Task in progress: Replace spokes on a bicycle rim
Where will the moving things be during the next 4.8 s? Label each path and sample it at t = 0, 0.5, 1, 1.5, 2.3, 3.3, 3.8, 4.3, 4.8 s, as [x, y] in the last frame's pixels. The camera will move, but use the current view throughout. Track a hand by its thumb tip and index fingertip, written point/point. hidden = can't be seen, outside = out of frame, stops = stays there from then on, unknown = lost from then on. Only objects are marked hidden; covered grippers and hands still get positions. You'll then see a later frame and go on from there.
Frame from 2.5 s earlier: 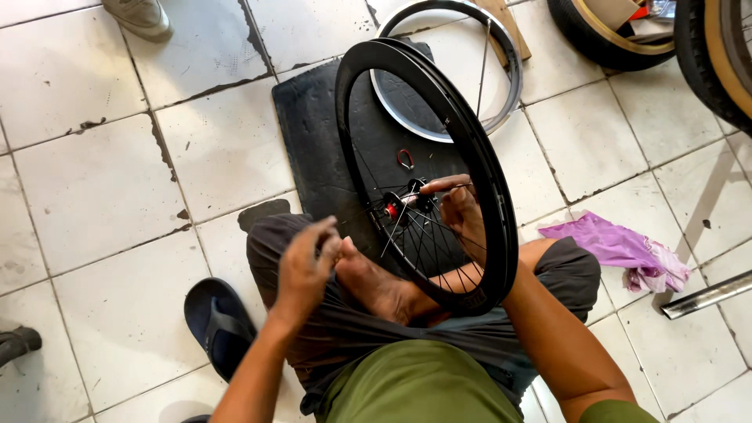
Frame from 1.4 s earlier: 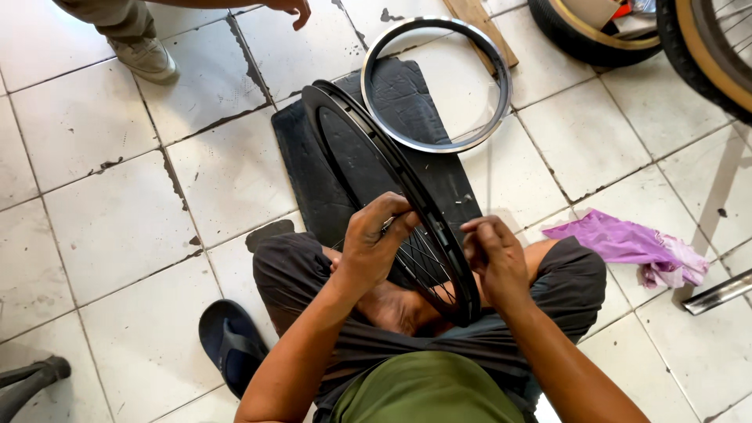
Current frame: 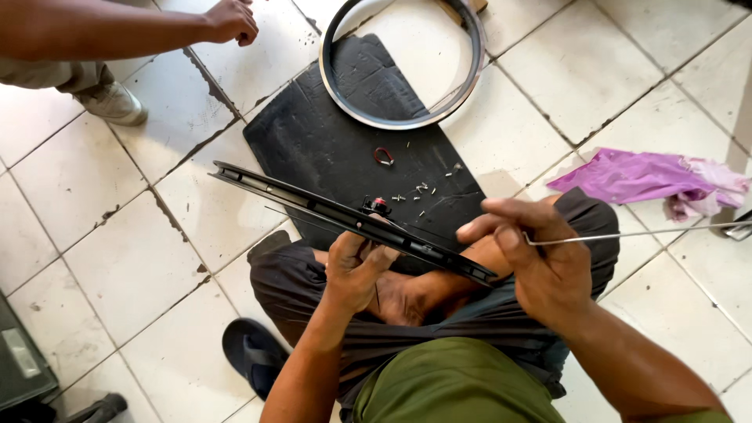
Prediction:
black bicycle wheel with spokes and red hub: [355, 223] [352, 232] [356, 224] [359, 221] [345, 212] [341, 224] [343, 226] [340, 228] [335, 224]
long bent silver spoke tool: [629, 235] [613, 178] [599, 126] [508, 165] [586, 221] [590, 219] [592, 197] [604, 185] [597, 224]
left hand: [390, 245]/[393, 243] [393, 260]/[396, 255] [391, 246]/[397, 246] [397, 246]/[402, 247] [405, 239]/[403, 238] [404, 241]/[407, 235] [407, 240]/[409, 239] [408, 238]/[410, 230] [410, 231]/[411, 225]
right hand: [500, 228]/[484, 200] [468, 189]/[462, 190] [485, 207]/[466, 181] [488, 185]/[472, 183] [436, 233]/[417, 218] [426, 242]/[401, 218] [427, 240]/[408, 224] [434, 224]/[440, 216] [420, 233]/[462, 248]

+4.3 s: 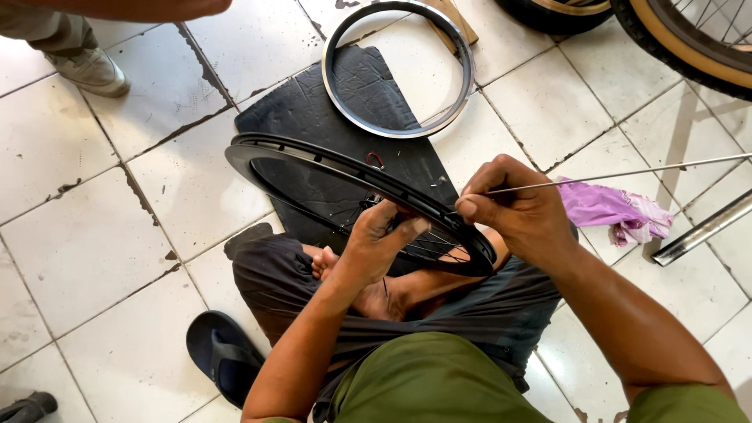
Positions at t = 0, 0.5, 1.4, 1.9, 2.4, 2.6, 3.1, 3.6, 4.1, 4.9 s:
black bicycle wheel with spokes and red hub: [362, 206] [357, 202] [363, 202] [359, 204] [368, 212] [366, 209] [359, 198] [349, 206] [344, 219] [363, 216]
long bent silver spoke tool: [611, 175] [607, 205] [607, 226] [600, 225] [589, 218] [595, 226] [605, 223] [600, 307] [592, 248] [500, 242]
left hand: [425, 221]/[428, 213] [429, 214]/[429, 208] [425, 220]/[424, 220] [418, 237]/[412, 236] [420, 237]/[427, 230] [420, 238]/[424, 230] [428, 230]/[425, 223] [427, 229]/[423, 228] [413, 251]/[419, 243] [430, 241]/[435, 237]
right hand: [460, 204]/[466, 198] [448, 210]/[483, 226] [477, 207]/[463, 205] [476, 213]/[463, 221] [509, 218]/[487, 237] [497, 220]/[487, 236] [461, 211]/[470, 218] [461, 247]/[467, 242] [461, 255]/[454, 242] [487, 229]/[477, 229]

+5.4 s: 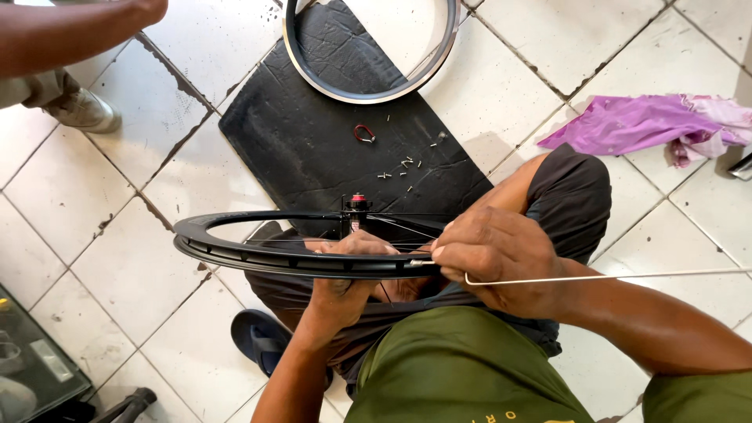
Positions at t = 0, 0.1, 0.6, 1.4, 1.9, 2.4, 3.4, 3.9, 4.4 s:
black bicycle wheel with spokes and red hub: [323, 244] [328, 243] [320, 238] [309, 229] [310, 228] [312, 230] [294, 223] [291, 224] [285, 224]
long bent silver spoke tool: [593, 277] [593, 286] [590, 281] [579, 238] [584, 225] [572, 209] [539, 222] [535, 200] [556, 138]
left hand: [390, 260]/[394, 250] [389, 256]/[394, 249] [388, 246]/[395, 242] [393, 239]/[391, 241] [395, 233]/[396, 230] [390, 236]/[390, 235] [367, 218]/[372, 207] [362, 223]/[365, 223] [358, 220]/[360, 223]
right hand: [440, 265]/[430, 258] [439, 268]/[431, 265] [418, 263]/[414, 252] [403, 243]/[419, 238] [401, 237]/[392, 222] [409, 242]/[397, 235] [393, 241]/[368, 223] [394, 208]/[394, 204] [395, 190]/[423, 204]

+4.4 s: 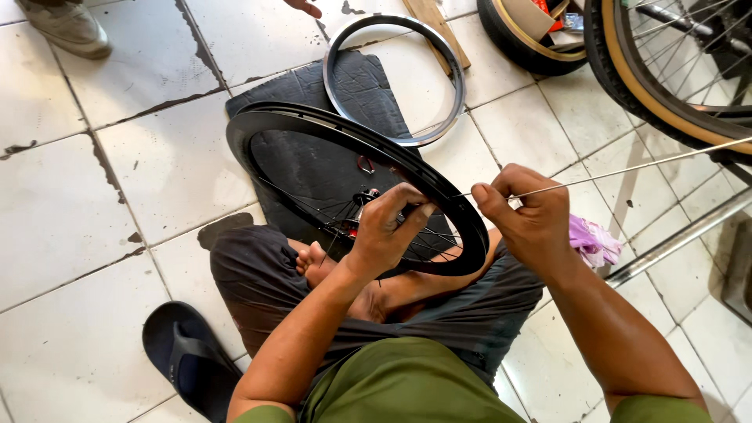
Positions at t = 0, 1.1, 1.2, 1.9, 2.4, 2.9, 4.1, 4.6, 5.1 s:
black bicycle wheel with spokes and red hub: [358, 189] [343, 190] [344, 190] [350, 189] [401, 188] [422, 188] [392, 185] stops
long bent silver spoke tool: [617, 173] [591, 152] [588, 162] [591, 139] hidden hidden [424, 5] [471, 39] [509, 35]
left hand: [430, 204]/[430, 207] [416, 205]/[418, 202] [417, 205]/[420, 200] [413, 194]/[410, 189] [412, 139]/[413, 127] [452, 118]/[449, 119] [425, 122]/[426, 121] [422, 130]/[420, 124] [384, 130]/[390, 118]
right hand: [474, 187]/[486, 205] [459, 192]/[461, 183] [456, 196]/[457, 184] [449, 208]/[434, 180] [450, 172]/[428, 151] [400, 157]/[397, 141] [384, 153]/[383, 150] [386, 156]/[383, 153] [426, 121]/[423, 109]

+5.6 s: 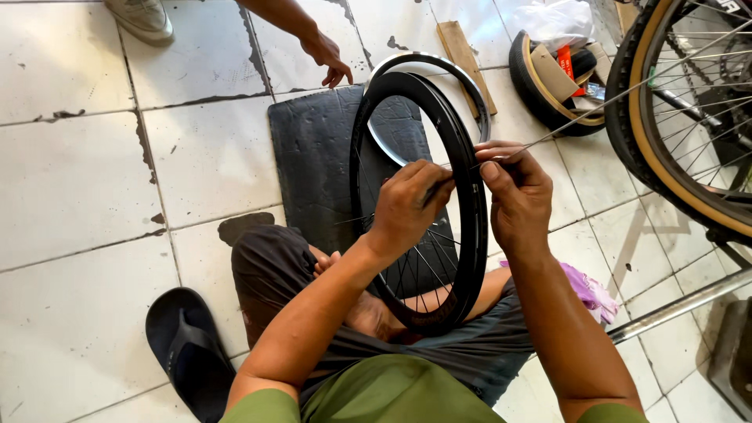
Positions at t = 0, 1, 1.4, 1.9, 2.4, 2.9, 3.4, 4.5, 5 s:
long bent silver spoke tool: [611, 101] [592, 85] [591, 92] [642, 129] [638, 119] [605, 141] [635, 140] [622, 152] [622, 152]
left hand: [455, 178]/[452, 177] [446, 179]/[454, 172] [460, 180]/[464, 176] [463, 194]/[463, 193] [459, 196]/[459, 195] [462, 196]/[463, 194] [461, 193]/[463, 190] [457, 199]/[460, 192] [454, 196]/[461, 193]
right hand: [486, 162]/[483, 155] [479, 159]/[476, 155] [478, 167]/[481, 157] [499, 170]/[501, 163] [504, 172]/[505, 159] [496, 168]/[503, 182] [556, 179]/[523, 167] [470, 155]/[444, 159] [440, 201]/[420, 203]

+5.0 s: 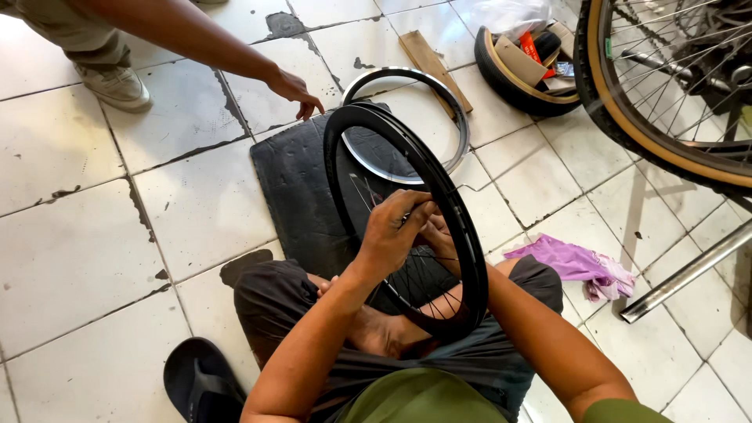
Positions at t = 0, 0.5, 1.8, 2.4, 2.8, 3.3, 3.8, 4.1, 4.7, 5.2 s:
black bicycle wheel with spokes and red hub: [407, 222] [407, 221] [430, 218] [431, 218] [427, 217] [427, 219] [421, 216] [397, 215] [388, 217] [401, 223]
long bent silver spoke tool: [564, 132] [603, 137] [602, 194] [610, 183] [612, 203] [573, 216] [460, 211] [472, 209] [472, 233] [482, 226]
left hand: [429, 203]/[435, 199] [439, 208]/[431, 202] [460, 227]/[462, 227] [453, 228]/[457, 247] [454, 235]/[461, 226] [457, 226]/[453, 241] [435, 221]/[446, 215] [393, 187]/[395, 180] [418, 255]/[426, 239] [418, 231]/[419, 228]
right hand: [420, 209]/[402, 214] [466, 199]/[461, 177] [501, 206]/[483, 203] [516, 200]/[491, 194] [511, 201]/[489, 193] [458, 230]/[453, 220] [423, 242]/[422, 247] [441, 255]/[426, 256] [440, 282]/[426, 307] [457, 275]/[444, 306]

